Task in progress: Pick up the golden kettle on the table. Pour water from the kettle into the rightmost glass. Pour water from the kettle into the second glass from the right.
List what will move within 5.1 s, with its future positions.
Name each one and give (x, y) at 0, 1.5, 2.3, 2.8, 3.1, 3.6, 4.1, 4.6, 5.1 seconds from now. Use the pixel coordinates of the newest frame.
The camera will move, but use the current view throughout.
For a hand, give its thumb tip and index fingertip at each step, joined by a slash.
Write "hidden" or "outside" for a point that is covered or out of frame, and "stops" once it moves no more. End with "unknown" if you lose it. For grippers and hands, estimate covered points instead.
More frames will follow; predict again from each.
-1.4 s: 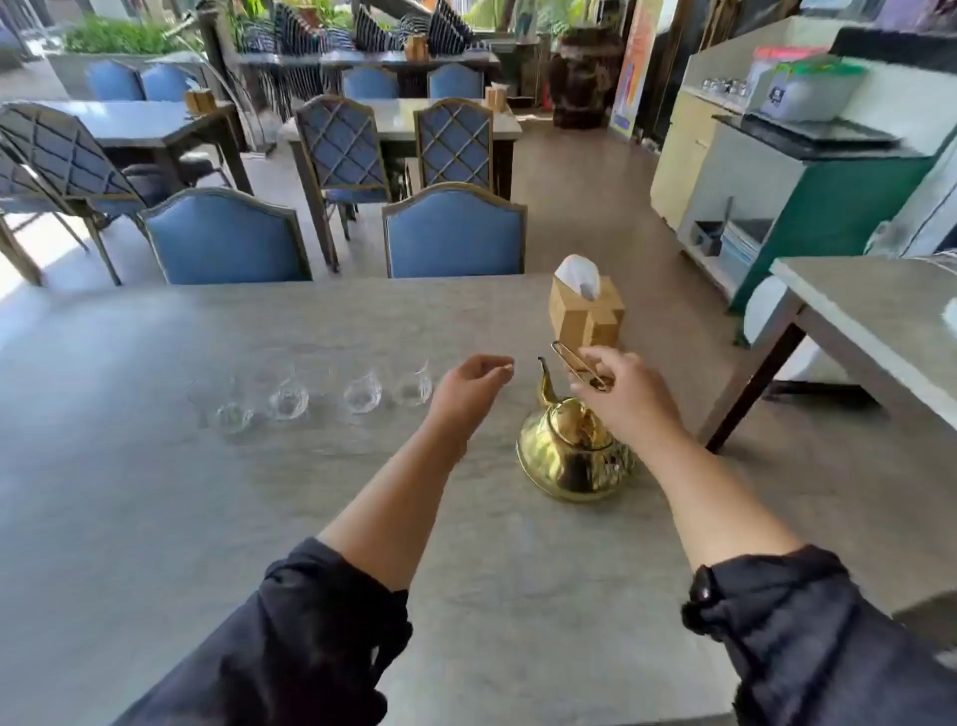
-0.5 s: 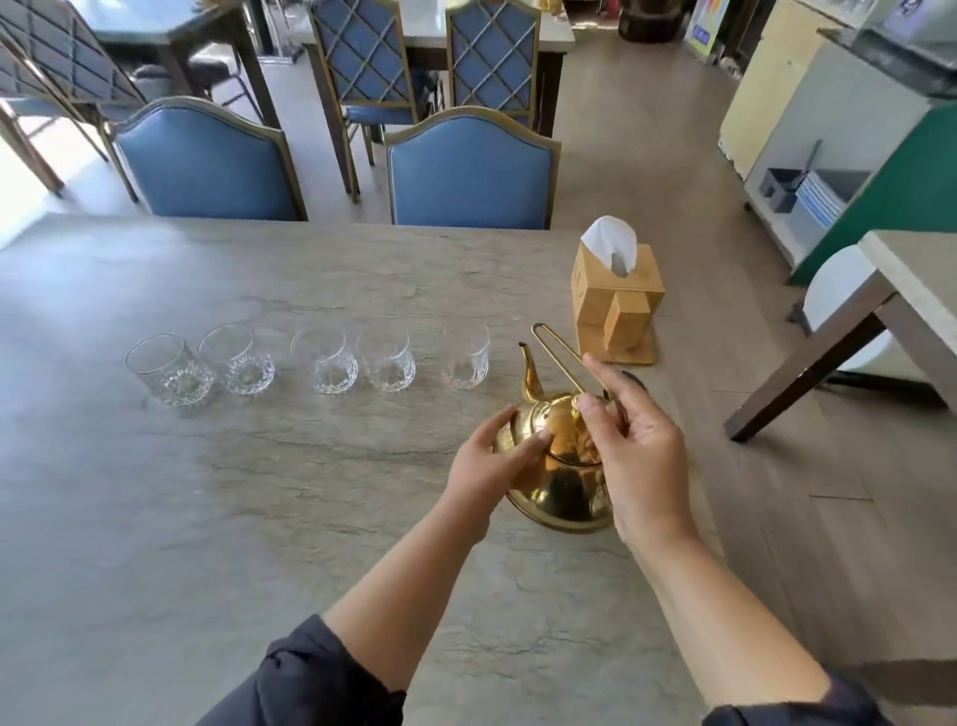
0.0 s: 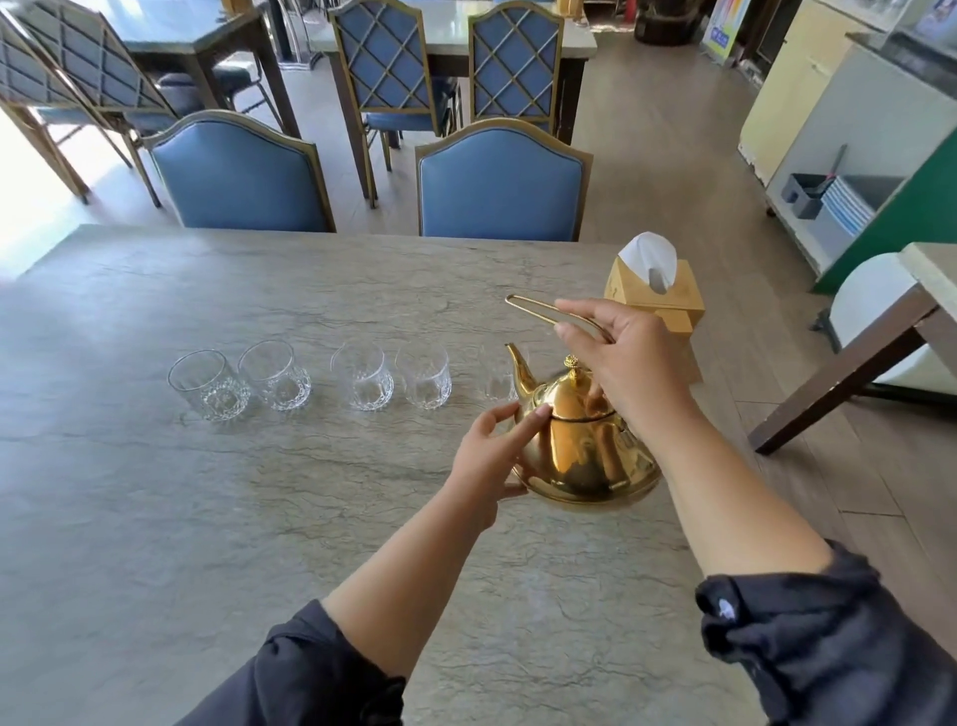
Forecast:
golden kettle: (583, 439) (582, 441) (584, 439) (588, 441) (583, 450) (516, 446) (453, 450) stops
left hand: (551, 409)/(527, 408) (544, 405)/(540, 429) (545, 402)/(542, 427) (550, 404)/(545, 428) (543, 409)/(541, 425) (482, 403)/(476, 407) (418, 406)/(425, 422) stops
right hand: (563, 320)/(560, 295) (524, 300)/(528, 296) (519, 299)/(523, 296) (523, 299)/(525, 298) (534, 310)/(537, 299) (483, 308)/(488, 294) (398, 304)/(412, 297) (385, 301)/(398, 300) (385, 302)/(399, 303)

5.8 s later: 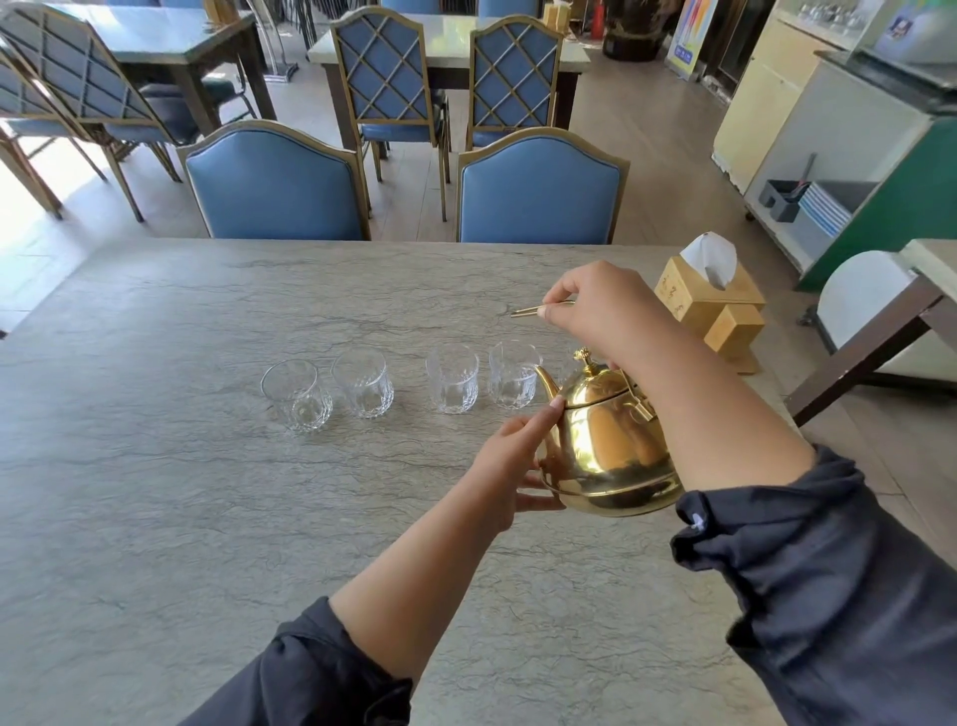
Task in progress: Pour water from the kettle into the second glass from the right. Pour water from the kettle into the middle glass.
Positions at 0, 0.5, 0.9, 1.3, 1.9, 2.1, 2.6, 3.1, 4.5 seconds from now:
golden kettle: (609, 443) (604, 441) (603, 438) (584, 450) (540, 439) stops
left hand: (566, 403)/(560, 426) (561, 402)/(556, 424) (559, 400)/(554, 421) (547, 413)/(545, 425) (497, 406)/(497, 422) (488, 404)/(489, 422) stops
right hand: (542, 300)/(544, 304) (536, 299)/(541, 305) (534, 296)/(539, 301) (547, 316)/(549, 303) (478, 304)/(482, 295) (461, 302)/(467, 298) (453, 303)/(458, 308) (452, 301)/(457, 306) (454, 300)/(465, 314)

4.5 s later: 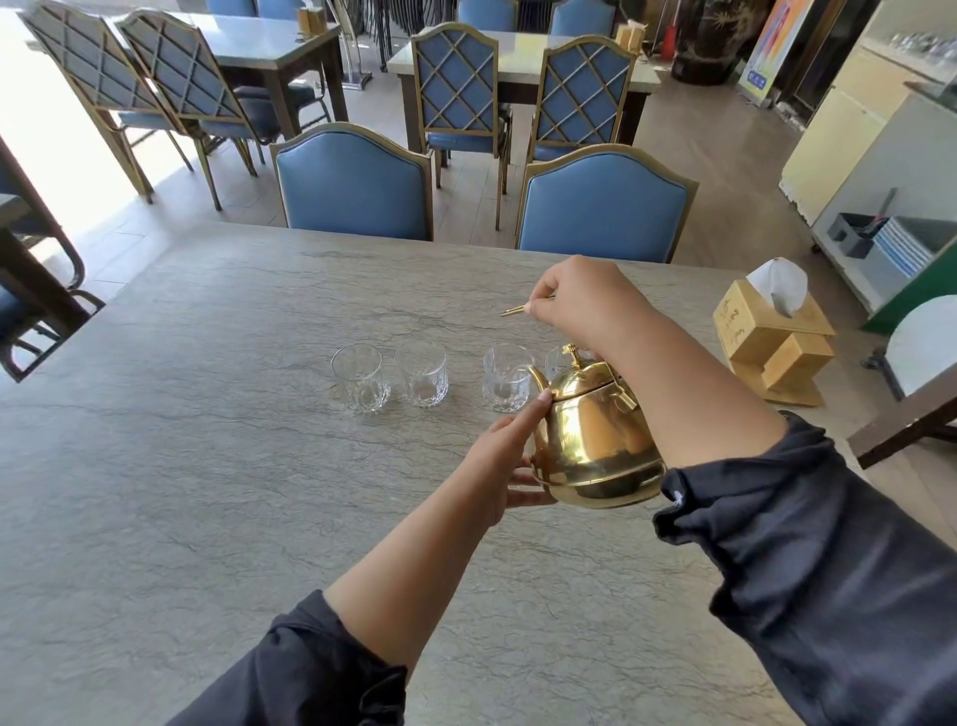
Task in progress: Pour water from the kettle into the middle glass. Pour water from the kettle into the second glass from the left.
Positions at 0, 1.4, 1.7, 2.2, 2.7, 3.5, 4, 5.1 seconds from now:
golden kettle: (595, 436) (509, 427) (493, 421) (488, 419) (486, 417) (489, 414) (488, 411) (445, 428)
left hand: (553, 399)/(547, 419) (462, 387)/(459, 403) (446, 385)/(447, 406) (441, 384)/(444, 411) (438, 384)/(444, 412) (441, 381)/(447, 410) (440, 378)/(446, 408) (400, 398)/(403, 410)
right hand: (529, 299)/(536, 314) (457, 287)/(461, 280) (424, 289)/(431, 292) (414, 291)/(421, 293) (405, 294)/(417, 296) (405, 291)/(421, 298) (402, 287)/(420, 295) (376, 296)/(383, 285)

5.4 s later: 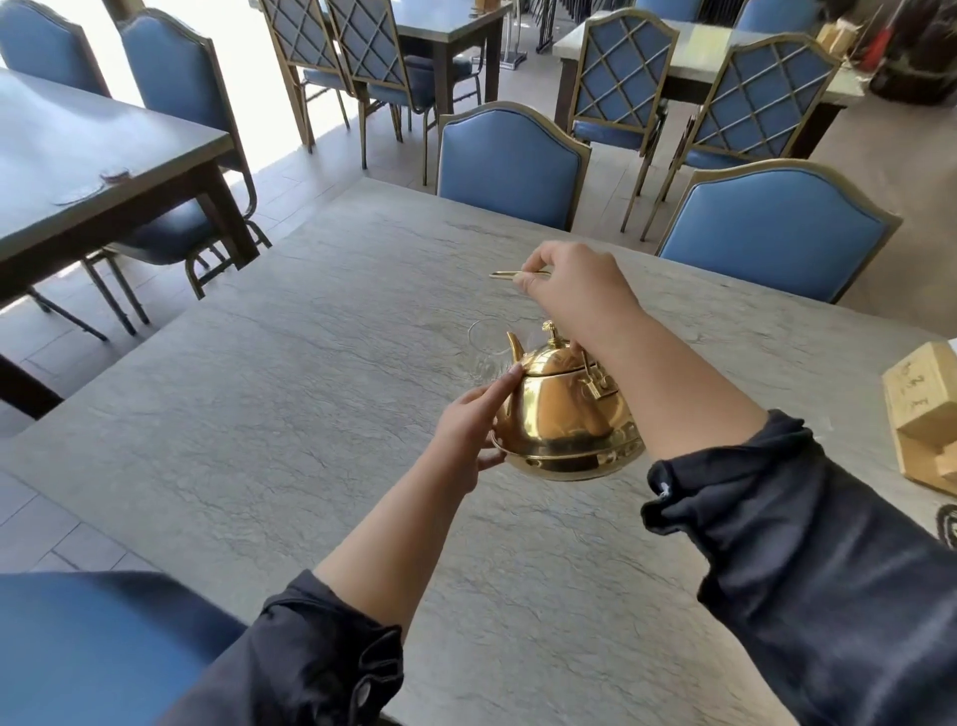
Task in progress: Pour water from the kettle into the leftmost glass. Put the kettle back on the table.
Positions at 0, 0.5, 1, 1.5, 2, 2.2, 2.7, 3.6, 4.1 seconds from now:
golden kettle: (565, 412) (565, 398) (563, 392) (565, 393) (566, 393) (566, 392) (568, 388) (561, 412) (632, 477)
left hand: (520, 367)/(513, 391) (522, 356)/(520, 389) (519, 355)/(521, 389) (520, 356)/(521, 392) (519, 358)/(522, 392) (520, 356)/(521, 391) (521, 351)/(522, 386) (517, 370)/(513, 388) (602, 435)/(567, 415)
right hand: (517, 269)/(524, 269) (499, 267)/(512, 271) (489, 269)/(512, 268) (486, 271)/(514, 264) (485, 270)/(510, 265) (484, 269)/(512, 267) (487, 260)/(511, 262) (522, 275)/(527, 269) (653, 361)/(655, 379)

